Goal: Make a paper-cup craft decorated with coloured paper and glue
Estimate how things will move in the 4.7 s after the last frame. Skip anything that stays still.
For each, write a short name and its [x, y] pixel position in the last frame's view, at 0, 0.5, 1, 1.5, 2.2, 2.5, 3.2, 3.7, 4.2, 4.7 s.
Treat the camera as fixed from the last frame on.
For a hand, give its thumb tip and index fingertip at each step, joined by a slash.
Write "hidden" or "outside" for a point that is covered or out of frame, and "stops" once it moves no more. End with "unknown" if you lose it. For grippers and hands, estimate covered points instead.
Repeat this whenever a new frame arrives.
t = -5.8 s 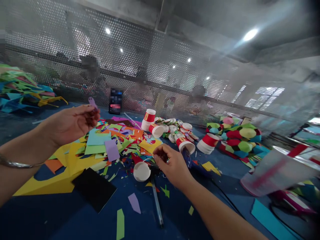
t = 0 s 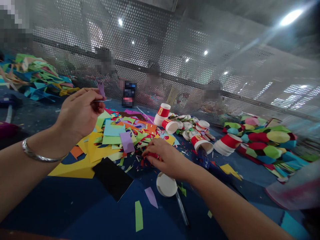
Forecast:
small purple paper cutout: [102, 91] [100, 90] [103, 92] [106, 94] [115, 101] [122, 107] [156, 136] [161, 140] [164, 149] [169, 143]
small black paper piece: hidden hidden hidden hidden [165, 164] [167, 164] [168, 145] [160, 151] [157, 147] [157, 144]
white cut-off cup base: [166, 184] [166, 184] [166, 183] [165, 179] [160, 178] stops
right hand: [148, 157]/[142, 156] [150, 159]/[145, 161] [156, 183]/[157, 180] [165, 168]/[161, 170] [170, 165]/[169, 167] [172, 169]/[169, 165] [169, 150]/[172, 150] [165, 148]/[166, 149] [165, 148]/[167, 151] [169, 141]/[174, 143]

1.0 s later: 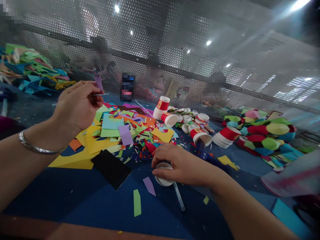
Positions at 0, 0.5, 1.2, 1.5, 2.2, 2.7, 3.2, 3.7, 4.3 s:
small purple paper cutout: [98, 83] [101, 85] [111, 92] [119, 99] [154, 128] [159, 132] [162, 140] [167, 134] [162, 139]
small black paper piece: hidden hidden [164, 156] [165, 156] [166, 137] [158, 143] [155, 139] [155, 136] [155, 141]
white cut-off cup base: [164, 173] [163, 170] [157, 168] stops
right hand: [154, 173]/[155, 170] [163, 159]/[159, 161] [168, 157]/[168, 158] [170, 160]/[167, 157] [167, 141]/[171, 142] [163, 140]/[165, 141] [163, 140]/[165, 143] [168, 133]/[172, 135] [163, 138]/[166, 140]

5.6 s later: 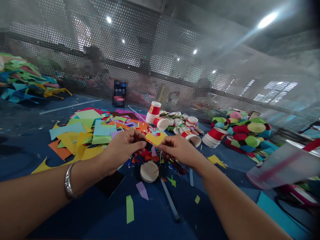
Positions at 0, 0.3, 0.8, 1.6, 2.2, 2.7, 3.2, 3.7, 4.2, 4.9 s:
small black paper piece: [149, 146] [147, 145] [148, 143] [151, 149] [151, 150] [154, 157] [155, 155] [153, 155] [154, 156] [155, 158]
blue hot glue gun: hidden hidden [197, 156] [209, 156] [207, 151] [207, 155] [200, 161] [191, 168] [191, 170] [190, 173]
left hand: [148, 142]/[145, 139] [148, 142]/[145, 137] [148, 141]/[143, 136] [150, 144]/[147, 142] [150, 146]/[147, 145] [154, 152]/[150, 150] [154, 154]/[150, 149] [152, 154]/[149, 149] [153, 155]/[150, 150] [154, 158]/[152, 152]
right hand: [159, 145]/[163, 150] [178, 139]/[181, 144] [204, 159]/[204, 158] [210, 163]/[207, 155] [208, 157]/[205, 153] [209, 162]/[206, 157] unknown

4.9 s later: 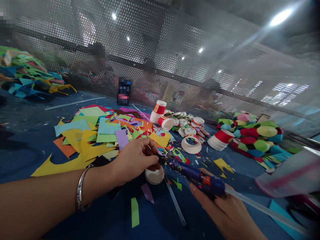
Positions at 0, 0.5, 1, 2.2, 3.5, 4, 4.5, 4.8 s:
small purple paper cutout: hidden hidden hidden [161, 152] [158, 137] stops
small black paper piece: [162, 160] [161, 161] [161, 146] [153, 137] [154, 145] hidden hidden hidden
blue hot glue gun: [198, 177] [198, 178] [209, 177] hidden hidden hidden hidden hidden
left hand: [161, 161]/[158, 154] [162, 160]/[159, 154] [158, 144]/[153, 142] [151, 135]/[146, 134] [161, 146]/[153, 144] [162, 147]/[153, 146] [162, 145]/[152, 145] [161, 144]/[153, 145]
right hand: [197, 193]/[188, 178] [195, 192]/[188, 179] [206, 192]/[197, 185] [160, 151]/[162, 150] [159, 138]/[162, 141] [159, 140]/[163, 142] [160, 141]/[163, 140] [160, 141]/[164, 139]

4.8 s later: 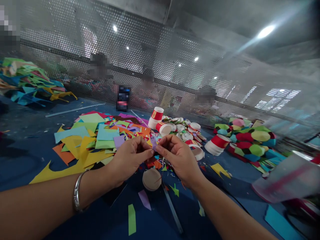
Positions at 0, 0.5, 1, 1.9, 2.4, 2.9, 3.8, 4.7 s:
small purple paper cutout: [154, 143] [153, 142] [155, 143] hidden hidden [145, 145] [145, 150] [148, 155]
small black paper piece: hidden hidden hidden hidden hidden [152, 149] [153, 153] [157, 159]
blue hot glue gun: hidden hidden hidden [214, 178] [210, 176] [207, 174] [213, 168] [196, 181]
left hand: [157, 150]/[149, 151] [156, 148]/[148, 148] [157, 148]/[153, 145] [161, 150]/[153, 143] [156, 150]/[149, 139] [158, 156]/[152, 140] [157, 161]/[154, 146] [159, 166]/[159, 152]
right hand: [156, 147]/[160, 145] [158, 147]/[161, 143] [158, 149]/[158, 146] [156, 155]/[153, 148] [189, 160]/[188, 156] [208, 178]/[201, 166] [213, 172]/[212, 165] [195, 191]/[187, 186]

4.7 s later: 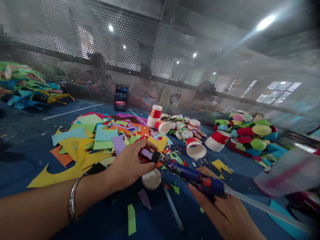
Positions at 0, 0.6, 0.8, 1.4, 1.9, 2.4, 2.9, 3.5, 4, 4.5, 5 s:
small purple paper cutout: [147, 154] [149, 156] [149, 156] [149, 156] [150, 155] [141, 145] [134, 139] [136, 142] [136, 142] [137, 143] [138, 144]
small black paper piece: [155, 157] [157, 159] [157, 158] [157, 159] [159, 159] [149, 147] [143, 141] [144, 143] [144, 143] [145, 145] [146, 146]
white cut-off cup base: [151, 179] [151, 179] [151, 179] [151, 179] [151, 179] [151, 179] [151, 179] [146, 174] [146, 171] hidden hidden
blue hot glue gun: [196, 178] [195, 180] [195, 179] [195, 180] [199, 179] [213, 164] [206, 166] [209, 170] stops
left hand: [158, 164]/[158, 150] [160, 167]/[159, 154] [160, 167]/[159, 153] [159, 167]/[158, 153] [161, 169]/[160, 153] [155, 154]/[150, 140] [146, 146]/[144, 134] [148, 150]/[145, 139] [147, 150]/[144, 138] [148, 152]/[146, 140] [149, 153]/[147, 141]
right hand: [195, 188]/[187, 183] [194, 188]/[186, 185] [193, 187]/[186, 179] [193, 189]/[185, 179] [198, 186]/[189, 185] [216, 169]/[212, 166] [211, 170]/[207, 162] [137, 213]/[138, 202] [133, 219]/[134, 204] [142, 202]/[143, 191] [142, 201]/[144, 196]

